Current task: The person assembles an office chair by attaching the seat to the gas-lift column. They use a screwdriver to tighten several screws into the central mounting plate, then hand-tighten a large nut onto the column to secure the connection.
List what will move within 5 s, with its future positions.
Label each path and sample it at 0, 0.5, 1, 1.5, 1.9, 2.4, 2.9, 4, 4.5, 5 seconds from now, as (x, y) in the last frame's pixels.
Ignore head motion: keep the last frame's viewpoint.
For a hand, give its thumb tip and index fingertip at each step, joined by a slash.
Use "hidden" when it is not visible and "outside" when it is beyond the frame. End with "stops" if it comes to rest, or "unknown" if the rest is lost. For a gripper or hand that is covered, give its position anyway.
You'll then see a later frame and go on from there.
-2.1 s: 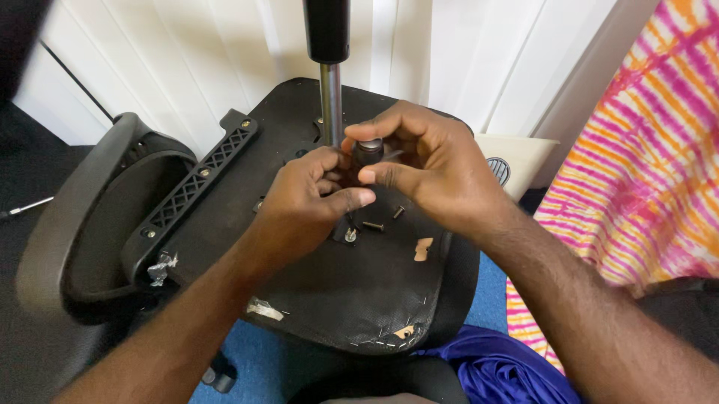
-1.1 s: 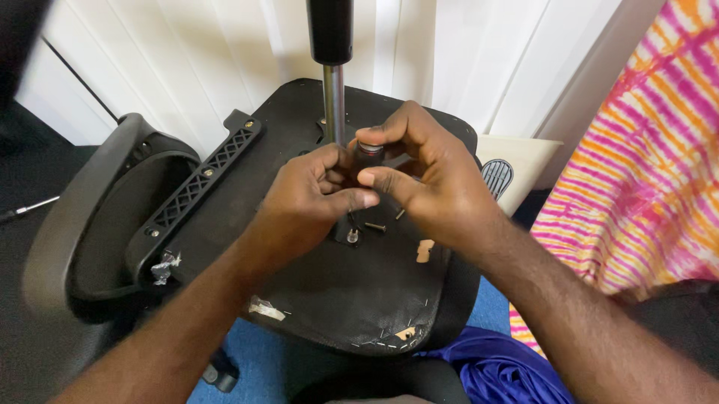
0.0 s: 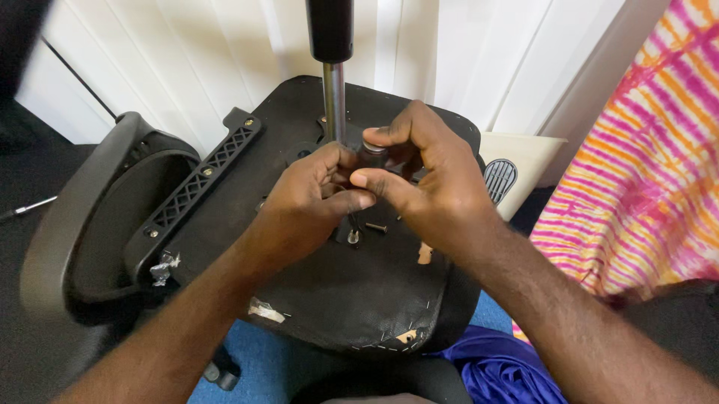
left hand: (369, 197)/(371, 174) (363, 194)/(384, 173) (374, 194)/(371, 169) (373, 189)/(362, 172) (376, 193)/(368, 159) (371, 193)/(381, 182) (365, 192)/(370, 150) (368, 191)/(359, 162) (370, 194)/(376, 183) (365, 188)/(375, 169)
right hand: (362, 178)/(382, 149) (373, 174)/(374, 132) (363, 175)/(365, 138) (346, 169)/(384, 142) (367, 174)/(351, 139) (355, 167)/(384, 136) (378, 172)/(366, 138) (375, 169)/(368, 133) (355, 173)/(390, 143) (372, 167)/(364, 130)

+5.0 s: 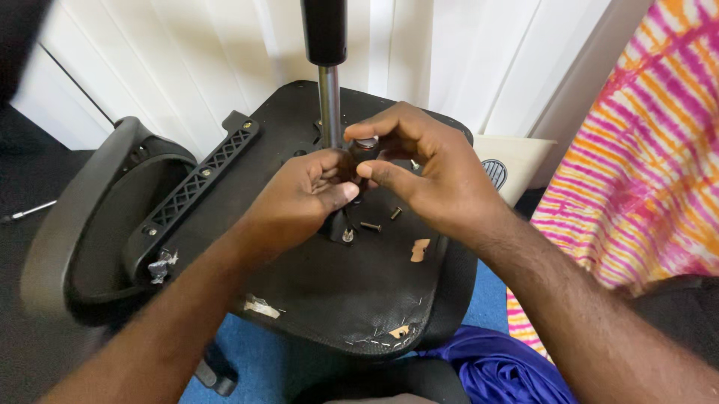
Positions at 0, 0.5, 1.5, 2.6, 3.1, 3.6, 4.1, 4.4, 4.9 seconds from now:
left hand: (358, 190)/(369, 171) (361, 193)/(364, 169) (361, 190)/(360, 173) (359, 188)/(361, 149) (356, 196)/(358, 158) (355, 197)/(362, 183) (354, 192)/(361, 163) (358, 193)/(352, 173) (350, 186)/(362, 164)
right hand: (365, 169)/(356, 132) (342, 177)/(357, 146) (348, 171)/(359, 135) (346, 170)/(377, 144) (357, 174)/(353, 143) (332, 173)/(369, 144) (361, 167)/(353, 133) (352, 179)/(357, 143) (347, 176)/(363, 140)

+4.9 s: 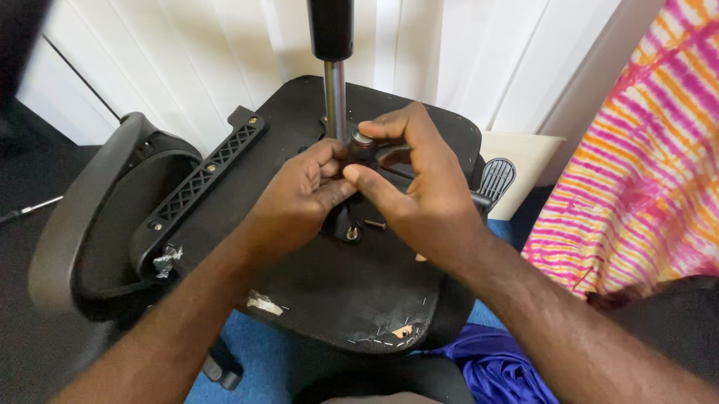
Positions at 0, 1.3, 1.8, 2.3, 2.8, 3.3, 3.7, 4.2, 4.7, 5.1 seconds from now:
left hand: (356, 184)/(369, 162) (369, 192)/(363, 169) (364, 196)/(379, 176) (370, 193)/(376, 167) (362, 193)/(376, 169) (360, 189)/(374, 173) (371, 191)/(357, 168) (362, 187)/(373, 157) (371, 188)/(354, 161) (361, 189)/(372, 171)
right hand: (354, 175)/(371, 137) (371, 168)/(373, 139) (348, 174)/(385, 151) (380, 163)/(378, 133) (354, 171)/(381, 143) (379, 165)/(362, 126) (361, 174)/(350, 136) (345, 163)/(367, 127) (362, 166)/(347, 124) (337, 163)/(376, 131)

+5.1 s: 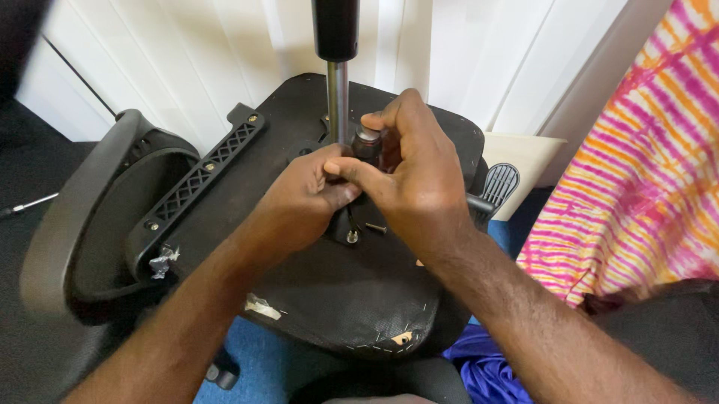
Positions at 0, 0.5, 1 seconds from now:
right hand: (335, 165)/(375, 132) (368, 173)/(343, 130) (332, 174)/(342, 133)

